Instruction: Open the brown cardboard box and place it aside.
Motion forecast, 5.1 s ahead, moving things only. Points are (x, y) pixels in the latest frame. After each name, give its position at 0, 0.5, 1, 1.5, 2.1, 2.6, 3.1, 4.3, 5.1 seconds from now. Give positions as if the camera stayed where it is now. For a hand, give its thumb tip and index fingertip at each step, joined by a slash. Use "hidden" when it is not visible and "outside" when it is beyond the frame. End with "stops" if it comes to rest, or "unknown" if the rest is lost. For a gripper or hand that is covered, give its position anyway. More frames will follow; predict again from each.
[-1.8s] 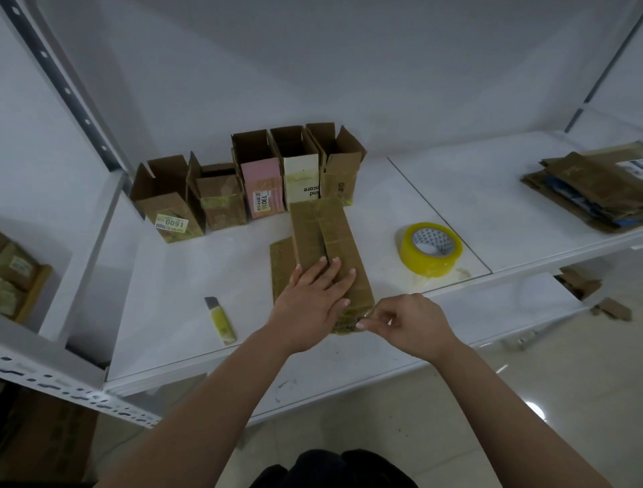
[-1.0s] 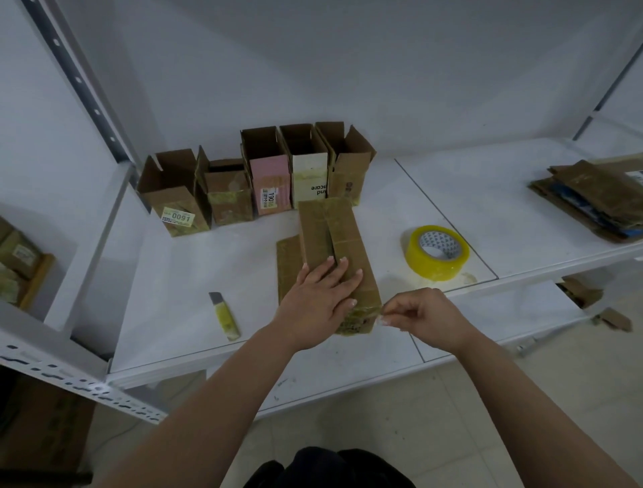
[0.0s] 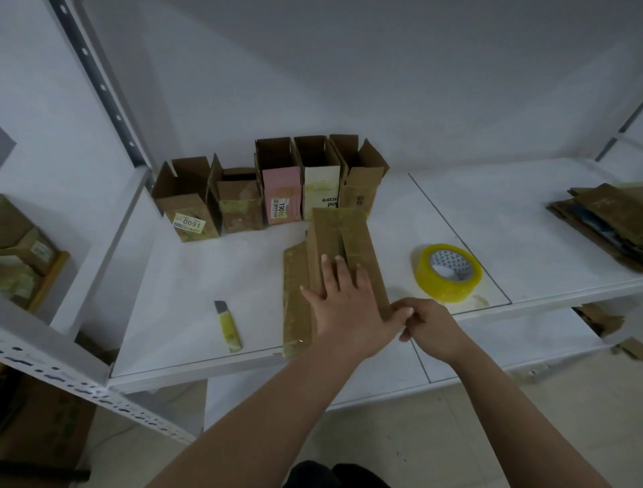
small brown cardboard box with black print: (340, 277) (347, 236) (350, 266) (346, 263) (349, 269) (355, 264) (443, 181) (425, 184) (407, 169)
left hand: (405, 305)/(355, 263) (322, 229)/(315, 210) (309, 249)/(301, 239) (311, 257)/(320, 245) (342, 324)/(324, 242) (319, 269)/(318, 276) (400, 188)/(396, 197) (405, 199)/(394, 172) (380, 193)/(388, 159)
right hand: (410, 322)/(388, 318) (392, 291)/(386, 298) (381, 273)/(388, 247) (359, 254)/(364, 286) (340, 328)/(366, 251) (387, 266)/(405, 235) (476, 190)/(501, 182) (446, 202)/(449, 172) (424, 182)/(421, 165)

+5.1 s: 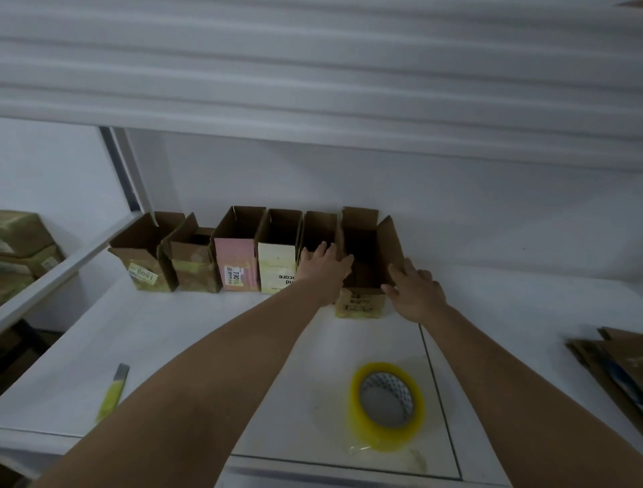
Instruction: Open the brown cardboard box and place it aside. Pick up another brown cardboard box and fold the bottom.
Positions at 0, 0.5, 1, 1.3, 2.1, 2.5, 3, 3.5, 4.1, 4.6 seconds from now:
narrow brown cardboard box with white shipping label: (627, 351) (627, 351) (627, 351) (627, 351) (627, 351) (627, 351) (627, 351) (627, 351) outside outside
left hand: (332, 284)/(350, 249) (323, 291)/(341, 266) (269, 296)/(282, 272) (272, 302)/(287, 276) (509, 399)/(538, 373) outside outside outside outside outside
right hand: (383, 282)/(390, 261) (388, 313)/(393, 298) (364, 307)/(361, 284) (361, 315)/(362, 285) (556, 452)/(577, 420) outside outside outside outside outside

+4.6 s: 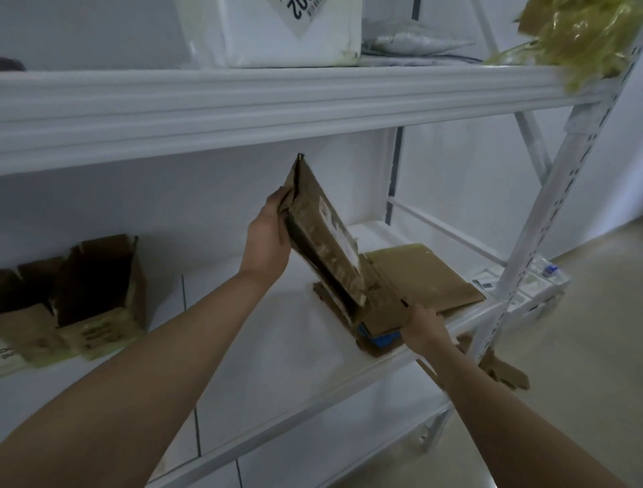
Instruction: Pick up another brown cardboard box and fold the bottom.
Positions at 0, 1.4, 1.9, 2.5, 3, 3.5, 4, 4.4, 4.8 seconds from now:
narrow brown cardboard box with white shipping label: (323, 231) outside outside (15, 407) outside outside outside outside outside
left hand: (280, 215)/(283, 188) outside outside outside outside outside outside outside outside
right hand: (410, 327)/(408, 325) outside/(6, 427) outside/(3, 448) (19, 374)/(42, 387) (31, 381)/(25, 388) outside outside outside outside

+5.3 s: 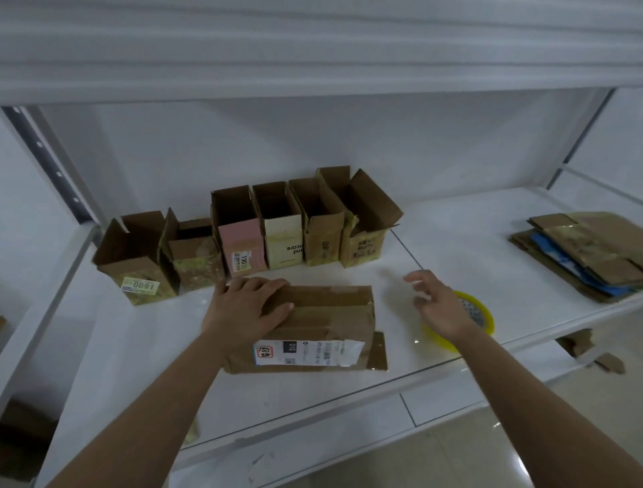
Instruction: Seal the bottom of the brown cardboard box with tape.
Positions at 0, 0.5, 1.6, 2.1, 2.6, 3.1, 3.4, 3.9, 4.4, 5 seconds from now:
narrow brown cardboard box with white shipping label: (304, 329) (308, 329) (277, 341) (283, 336) (290, 335) (287, 341) (286, 340) (292, 339) (273, 343) (288, 338)
yellow tape roll: (462, 320) (469, 316) (272, 289) (277, 270) (264, 289) (260, 291) (254, 290) (255, 291) (252, 291) (329, 294)
left hand: (289, 302)/(286, 278) (290, 301)/(288, 280) (235, 261)/(266, 276) (242, 257)/(262, 253) (186, 267)/(219, 254) (201, 287)/(215, 285) (212, 301)/(238, 311) (215, 339)/(227, 326) (211, 253)/(246, 253) (223, 254)/(251, 261)
right hand: (414, 298)/(401, 279) (444, 325)/(431, 296) (238, 274)/(255, 250) (276, 249)/(279, 253) (231, 259)/(267, 272) (216, 262)/(257, 267) (221, 249)/(238, 261) (224, 245)/(245, 260) (224, 244)/(228, 249) (283, 255)/(317, 260)

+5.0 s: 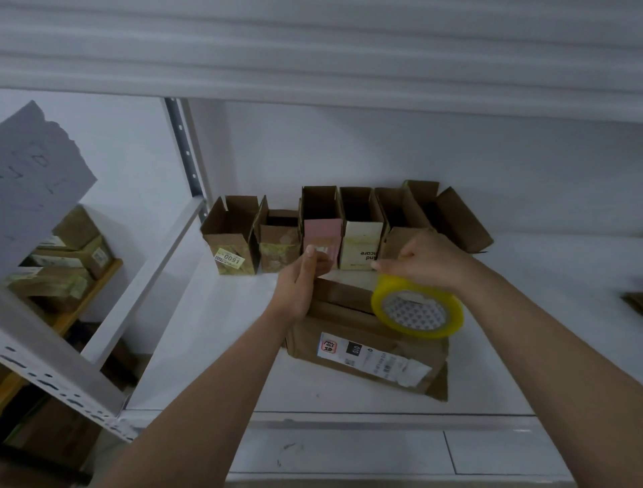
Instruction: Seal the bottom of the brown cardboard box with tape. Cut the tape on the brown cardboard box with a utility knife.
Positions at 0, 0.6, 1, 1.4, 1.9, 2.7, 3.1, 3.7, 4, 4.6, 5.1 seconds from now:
narrow brown cardboard box with white shipping label: (367, 338) (367, 338) (365, 337) (368, 335) (369, 335) (351, 331) stops
yellow tape roll: (417, 306) (408, 301) (416, 301) (522, 351) (479, 385) (462, 382) (451, 382) (448, 381) (451, 382) (478, 395) (480, 399)
yellow utility knife: (252, 360) (252, 360) (252, 360) (252, 360) (252, 360) (247, 361) (245, 364) (464, 293) (448, 298) (460, 328) (464, 342)
left hand: (314, 245)/(332, 257) (406, 329)/(391, 277) (394, 356)/(386, 283) (394, 352)/(390, 289) (396, 349)/(411, 291) (259, 354)/(217, 351) (232, 367)/(226, 366) (444, 280)/(438, 310) (428, 289)/(421, 319) (436, 318)/(425, 342) (437, 330)/(419, 340)
right hand: (367, 258)/(401, 270) (388, 240)/(399, 264) (423, 248)/(413, 260) (459, 297)/(505, 308) (445, 321)/(470, 356) (431, 323)/(461, 356) (423, 322)/(450, 354) (430, 336)/(441, 357) (438, 345)/(437, 349) (442, 342)/(443, 342) (448, 343)/(449, 355)

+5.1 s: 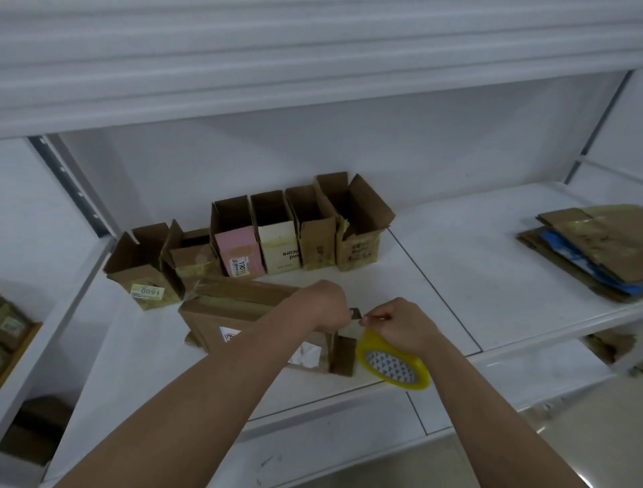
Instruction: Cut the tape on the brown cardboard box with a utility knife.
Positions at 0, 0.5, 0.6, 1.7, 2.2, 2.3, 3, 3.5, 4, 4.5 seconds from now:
narrow brown cardboard box with white shipping label: (260, 323) (262, 324) (262, 324) (261, 321) (268, 344) (258, 341) stops
yellow tape roll: (393, 360) (382, 371) (383, 368) (402, 376) (387, 347) (374, 345) (361, 358) (344, 339) (358, 346) (349, 346)
yellow utility knife: (351, 314) (338, 297) (339, 303) (341, 289) (303, 353) (281, 345) (288, 307) (265, 302) (206, 347) (205, 369)
left hand: (347, 309)/(331, 323) (341, 294)/(328, 320) (336, 304)/(326, 323) (331, 311)/(330, 287) (295, 378)/(297, 357) (281, 376)/(277, 352) (336, 307)/(320, 321) (294, 295)/(280, 311) (238, 331)/(230, 358) (228, 352)/(232, 376)
right hand: (360, 318)/(361, 329) (363, 317)/(369, 329) (363, 315)/(369, 334) (388, 322)/(386, 333) (356, 294)/(357, 297) (341, 294)/(341, 296) (325, 305)/(316, 305) (335, 282)/(322, 287) (300, 308)/(323, 311) (284, 321)/(326, 319)

